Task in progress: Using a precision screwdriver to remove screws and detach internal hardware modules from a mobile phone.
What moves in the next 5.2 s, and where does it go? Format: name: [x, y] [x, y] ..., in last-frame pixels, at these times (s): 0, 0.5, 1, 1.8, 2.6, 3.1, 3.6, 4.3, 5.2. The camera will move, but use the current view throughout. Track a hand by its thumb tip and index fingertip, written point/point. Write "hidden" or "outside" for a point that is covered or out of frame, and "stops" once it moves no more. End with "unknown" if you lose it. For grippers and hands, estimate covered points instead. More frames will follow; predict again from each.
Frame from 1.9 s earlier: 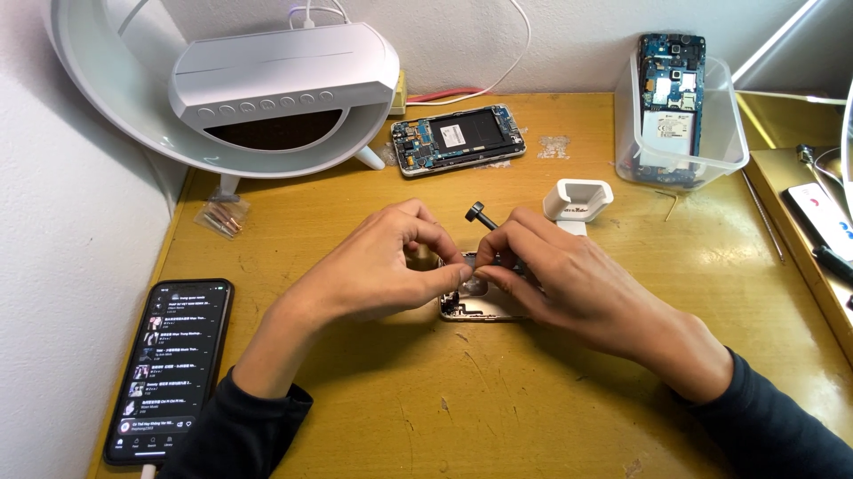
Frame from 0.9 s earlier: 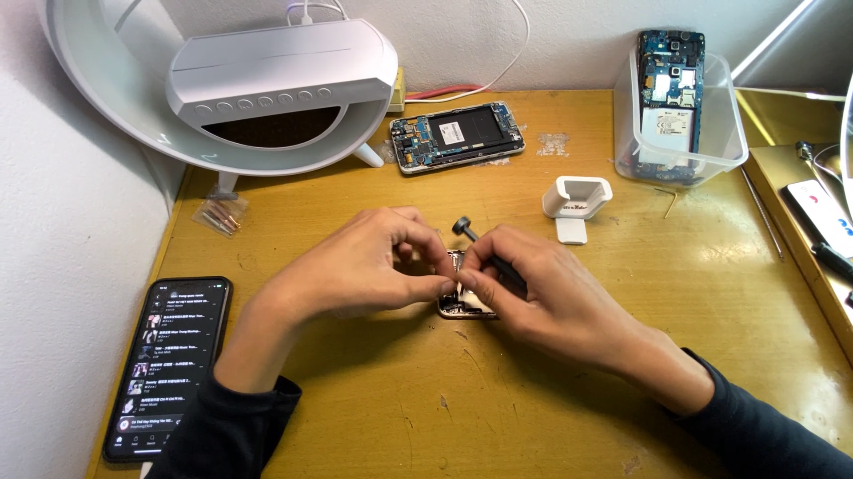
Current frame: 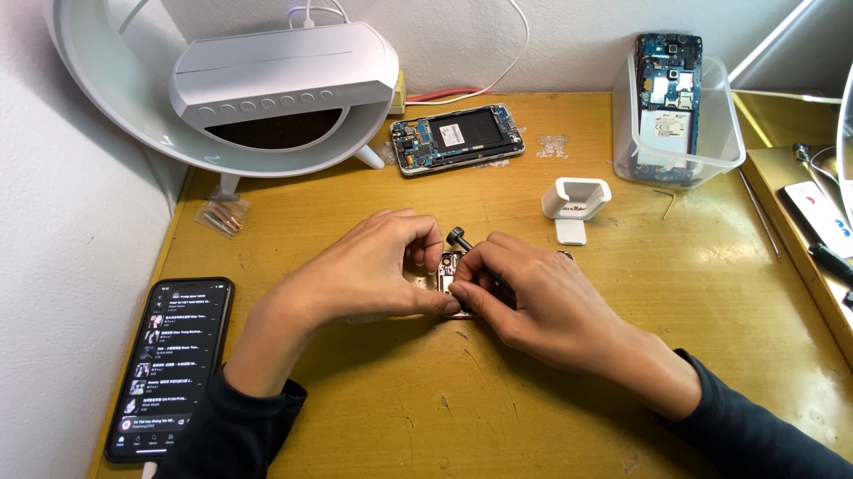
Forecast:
black precision screwdriver: [485, 265] [485, 263] [486, 262] [487, 261] [502, 242] [498, 245] [498, 245] [503, 233] [502, 242]
left hand: [448, 308]/[429, 273] [452, 301]/[429, 276] [454, 301]/[429, 276] [458, 306]/[432, 276] [451, 286]/[432, 268] [448, 285]/[432, 268] [449, 281]/[432, 268] [446, 275]/[431, 268] [449, 288]/[431, 270]
right hand: [459, 291]/[465, 284] [460, 290]/[461, 285] [457, 289]/[461, 287] [456, 289]/[458, 284] [494, 244]/[487, 224] [486, 248]/[481, 229] [485, 247]/[480, 230] [494, 239]/[492, 218] [488, 245]/[487, 225]

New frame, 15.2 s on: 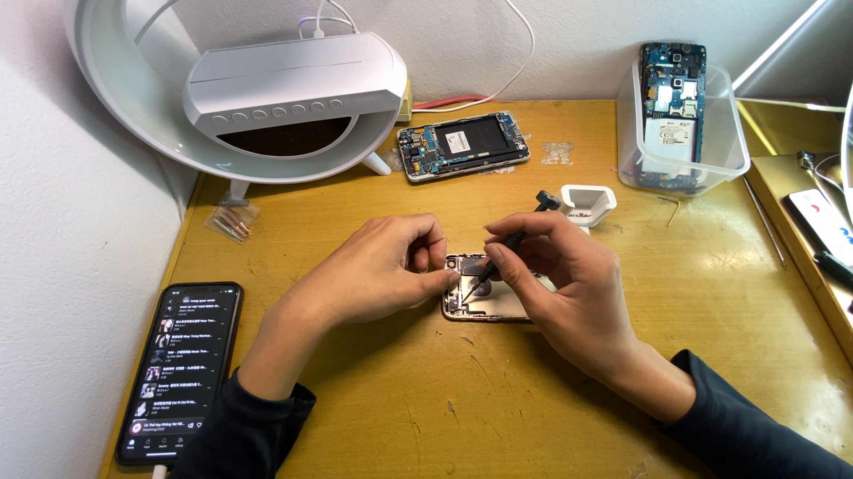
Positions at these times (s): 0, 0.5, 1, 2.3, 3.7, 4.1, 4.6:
black precision screwdriver: [507, 250] [510, 240] [457, 246] [515, 227] [513, 232] stops
left hand: [454, 282]/[437, 273] [434, 243]/[419, 236] [399, 233]/[398, 234] [459, 293]/[459, 284] [462, 297]/[457, 289] stops
right hand: [491, 255]/[495, 232] [493, 250]/[504, 221] [437, 263]/[472, 209] [494, 243]/[559, 181] [491, 248]/[555, 183] [489, 250]/[553, 186] [487, 251]/[550, 188]

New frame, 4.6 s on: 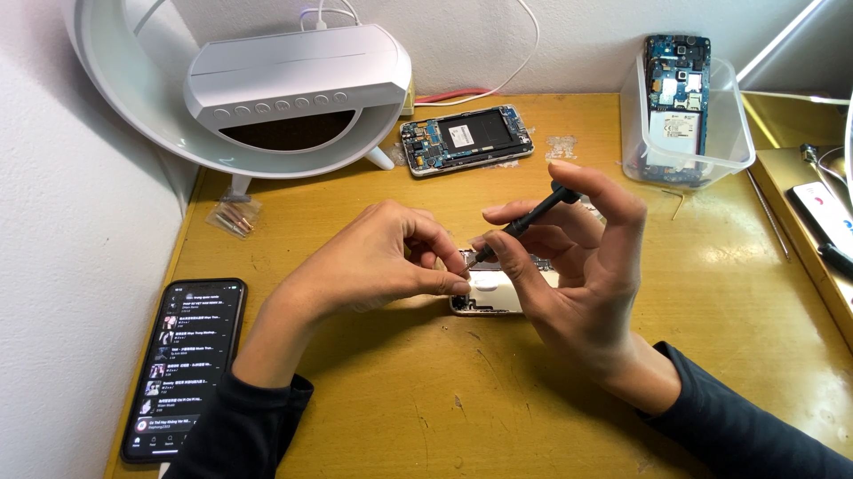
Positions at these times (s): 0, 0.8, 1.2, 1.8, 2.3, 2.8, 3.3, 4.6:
black precision screwdriver: [517, 228] [505, 236] [502, 237] [496, 244] [479, 261] [481, 261] [506, 231] [507, 217]
left hand: [470, 292]/[461, 284] [447, 287]/[459, 267] [444, 287]/[457, 268] [448, 288]/[457, 269] [445, 289]/[457, 271] [442, 284]/[458, 269] [430, 238]/[437, 232] [423, 280]/[443, 277]
right hand: [494, 245]/[558, 181] [481, 245]/[526, 183] [478, 247]/[522, 185] [473, 259]/[511, 201] [483, 250]/[490, 209] [481, 245]/[492, 218] [475, 259]/[538, 184] [488, 230]/[549, 175]

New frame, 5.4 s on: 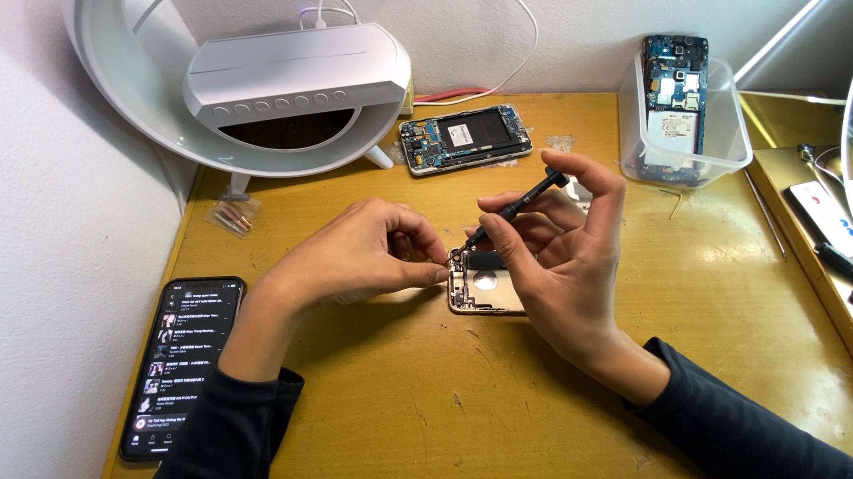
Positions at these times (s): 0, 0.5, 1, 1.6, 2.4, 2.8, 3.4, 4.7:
black precision screwdriver: [508, 213] [510, 213] [515, 212] [515, 212] [518, 213] [518, 213] [517, 216] [493, 256]
right hand: [486, 223]/[546, 169] [489, 223]/[549, 168] [491, 223]/[555, 166] [495, 221]/[559, 163] [496, 222]/[561, 165] [495, 222]/[561, 166] [492, 226]/[559, 166] [466, 268]/[504, 213]

